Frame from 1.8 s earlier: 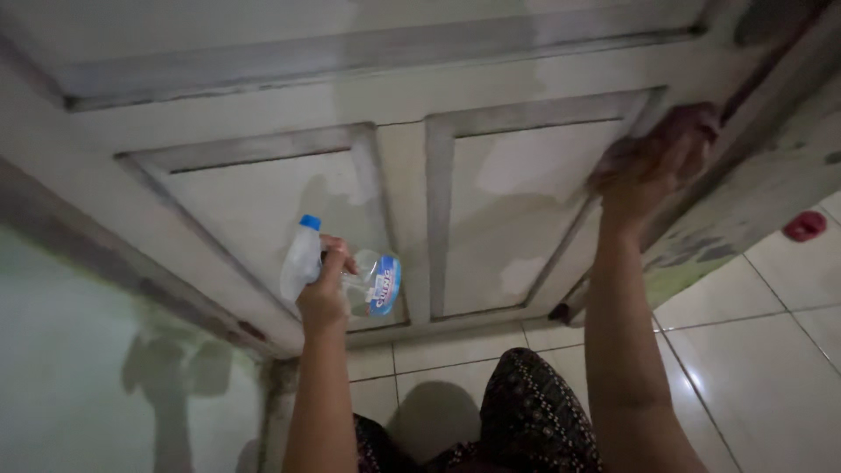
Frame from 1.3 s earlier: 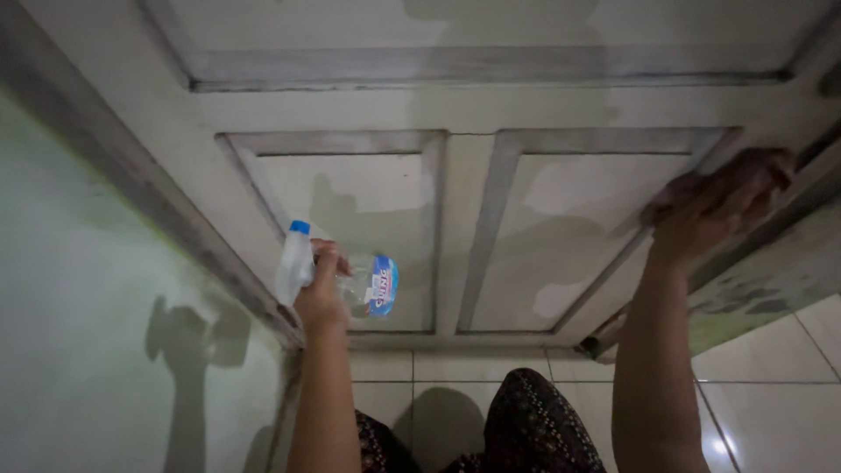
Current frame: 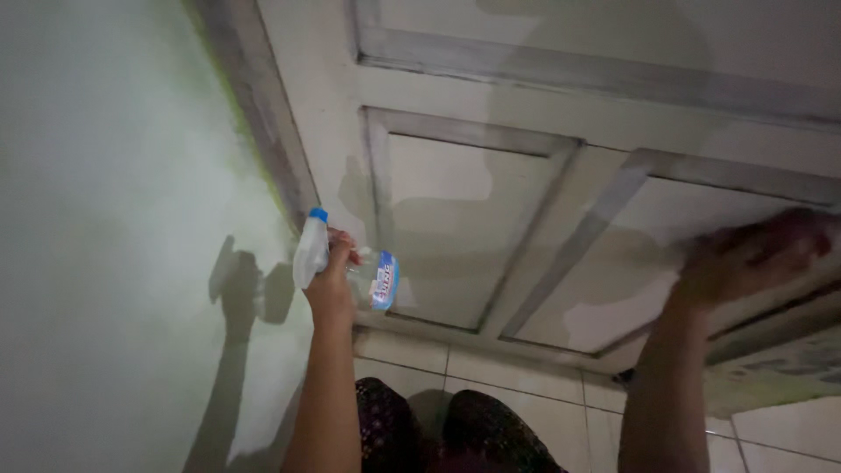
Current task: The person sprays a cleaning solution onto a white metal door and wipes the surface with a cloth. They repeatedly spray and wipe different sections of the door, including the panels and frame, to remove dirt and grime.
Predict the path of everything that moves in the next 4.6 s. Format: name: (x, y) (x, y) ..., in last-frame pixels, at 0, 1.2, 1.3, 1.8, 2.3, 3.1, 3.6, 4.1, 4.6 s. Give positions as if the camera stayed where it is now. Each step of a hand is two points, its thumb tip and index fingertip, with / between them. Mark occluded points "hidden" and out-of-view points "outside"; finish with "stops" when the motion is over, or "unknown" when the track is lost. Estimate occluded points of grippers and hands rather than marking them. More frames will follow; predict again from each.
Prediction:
clear spray bottle with blue nozzle: (350, 267) (292, 281) (291, 290) (305, 294) (297, 295) (346, 281) (364, 281) (416, 306) (410, 296)
mauve cleaning cloth: (769, 239) (509, 123) (504, 123) (431, 177) (423, 242) (469, 243) (457, 260) (443, 264) (435, 257)
left hand: (343, 237)/(340, 235) (296, 257)/(291, 250) (299, 263)/(295, 258) (313, 269)/(310, 261) (304, 275)/(303, 265) (350, 259)/(350, 253) (377, 257)/(374, 239) (423, 283)/(425, 273) (416, 269)/(414, 260)
right hand: (772, 238)/(803, 218) (460, 134)/(463, 120) (457, 137)/(460, 122) (402, 200)/(391, 189) (415, 243)/(400, 230) (459, 241)/(445, 231) (472, 269)/(458, 236) (467, 262)/(465, 227) (466, 279)/(471, 270)

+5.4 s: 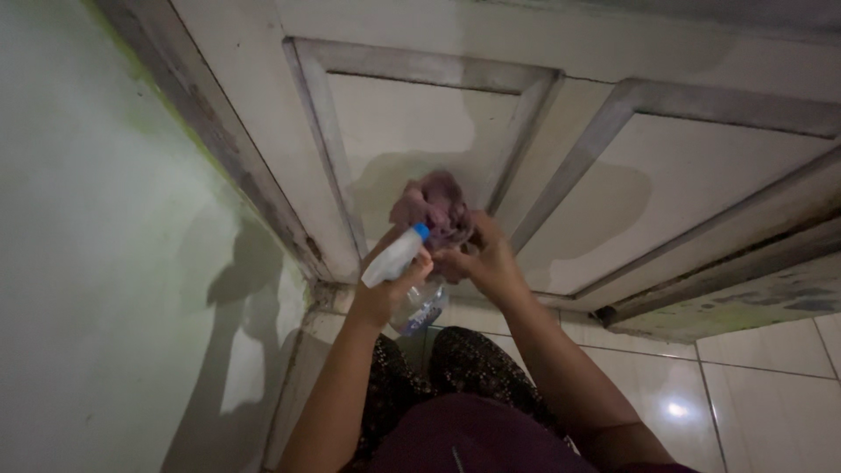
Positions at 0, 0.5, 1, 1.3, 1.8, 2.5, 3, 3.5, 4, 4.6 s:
clear spray bottle with blue nozzle: (409, 285) (398, 300) (419, 309) (426, 310) (419, 297) (408, 296) stops
mauve cleaning cloth: (435, 210) (484, 289) (463, 235) (464, 234) (612, 99) (498, 231) (547, 161) (557, 151) (528, 225) (647, 148)
left hand: (427, 264)/(421, 239) (421, 298)/(423, 221) (433, 307)/(448, 257) (434, 307)/(449, 263) (428, 301)/(448, 254) (415, 297)/(429, 254) (411, 292)/(429, 250) (408, 294)/(419, 256) (412, 296)/(430, 252) (413, 295)/(427, 258)
right hand: (441, 255)/(456, 219) (511, 269)/(485, 255) (480, 226)/(472, 202) (469, 280)/(464, 230) (551, 136)/(583, 90) (487, 257)/(466, 245) (503, 188)/(500, 175) (510, 165)/(507, 164) (505, 249)/(493, 243) (585, 172)/(597, 174)

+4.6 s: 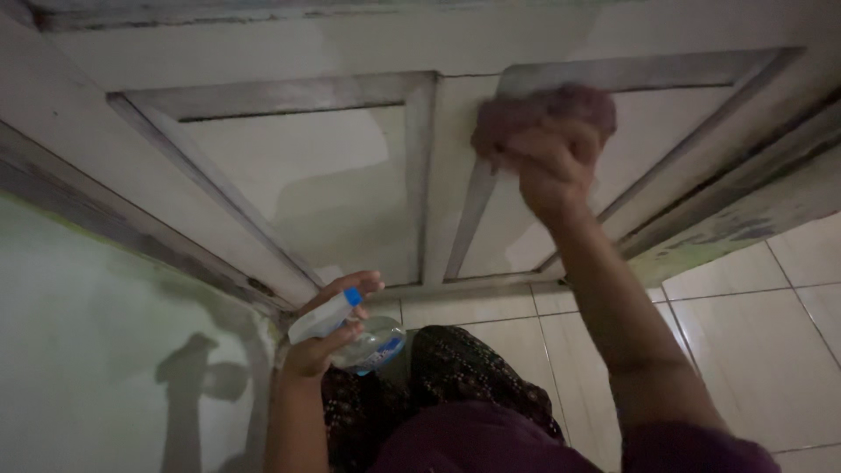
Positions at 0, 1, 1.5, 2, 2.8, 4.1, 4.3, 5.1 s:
clear spray bottle with blue nozzle: (351, 335) (342, 339) (338, 338) (329, 342) (318, 343) (254, 353) (217, 366) (68, 408)
mauve cleaning cloth: (544, 118) (595, 103) (518, 188) (479, 48) (353, 34) (455, 66) (347, 92) (145, 61)
left hand: (361, 328)/(364, 287) (348, 325)/(354, 279) (341, 330)/(347, 280) (337, 334)/(337, 285) (320, 334)/(318, 291) (260, 340)/(256, 315) (228, 352)/(219, 324) (97, 388)/(73, 351)
right hand: (494, 157)/(503, 158) (532, 134)/(550, 121) (488, 203)/(493, 209) (419, 71)/(425, 58) (323, 77)/(290, 64) (422, 80)/(411, 72) (303, 111)/(297, 103) (63, 107)/outside

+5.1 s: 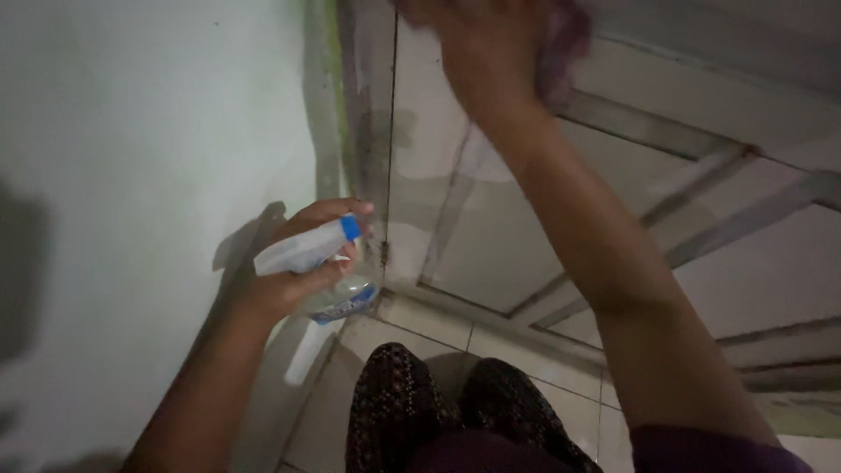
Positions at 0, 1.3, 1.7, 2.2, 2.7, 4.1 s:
mauve cleaning cloth: (539, 37) (449, 247) (455, 167) (468, 102) outside outside
left hand: (345, 269)/(352, 232) (348, 266)/(357, 238) (347, 262)/(363, 208) (353, 265)/(358, 238) (355, 268)/(359, 241) (358, 274)/(361, 255)
right hand: (448, 41)/(414, 20) (427, 263)/(420, 255) (429, 193)/(413, 182) unknown

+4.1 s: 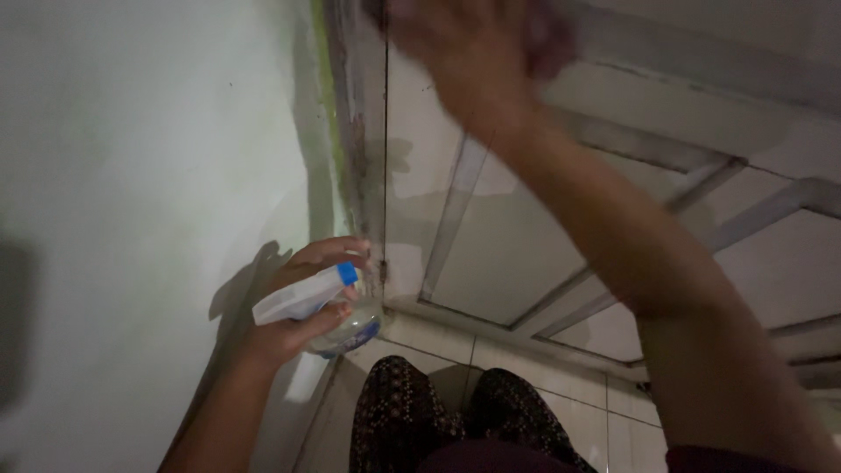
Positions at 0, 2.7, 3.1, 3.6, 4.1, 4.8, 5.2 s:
clear spray bottle with blue nozzle: (326, 313) (364, 309) (362, 314) (340, 330) (325, 344) (337, 324) (329, 357)
mauve cleaning cloth: (506, 29) (548, 77) (466, 209) (452, 259) (457, 282) (814, 251) (673, 327)
left hand: (348, 313)/(350, 296) (384, 315)/(387, 300) (390, 322)/(390, 306) (387, 343)/(380, 326) (372, 352)/(367, 340) (366, 329)/(370, 294) (320, 341)/(328, 336)
right hand: (435, 69)/(400, 52) (477, 74)/(457, 50) (440, 237)/(427, 219) (429, 272)/(418, 262) (450, 283)/(450, 278) (750, 250)/(755, 254) (627, 343)/(632, 338)

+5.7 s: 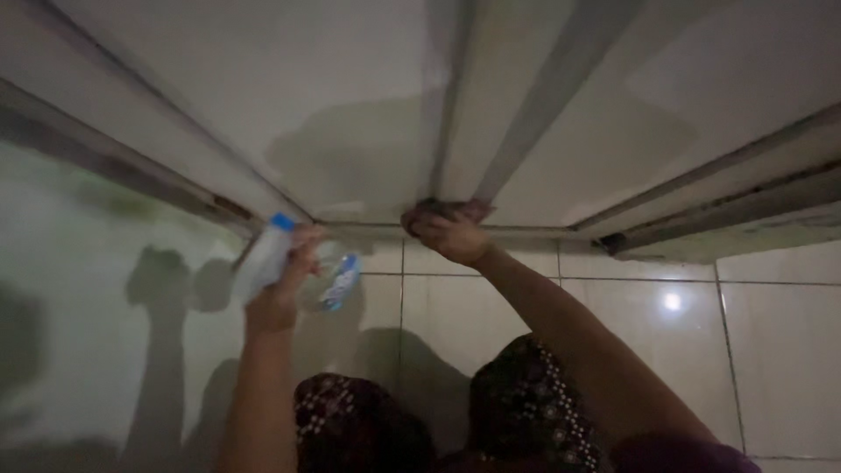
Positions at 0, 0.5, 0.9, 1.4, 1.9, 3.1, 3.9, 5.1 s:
clear spray bottle with blue nozzle: (302, 269) (341, 257) (342, 258) (344, 252) (398, 249) (396, 226) (388, 227) (390, 222)
mauve cleaning cloth: (444, 214) (458, 230) (493, 237) (527, 228) (597, 244) (555, 49) (487, 177) (627, 27)
left hand: (302, 248)/(303, 237) (350, 231)/(346, 226) (355, 235)/(352, 238) (361, 231)/(359, 229) (436, 223)/(425, 227) (420, 206)/(416, 204) (408, 202)/(405, 200) (408, 197)/(406, 193)
right hand: (431, 243)/(419, 231) (440, 241)/(431, 239) (480, 240)/(472, 239) (521, 251)/(523, 232) (607, 248)/(609, 235) (538, 25)/outside (462, 191)/(470, 180) (582, 41)/outside

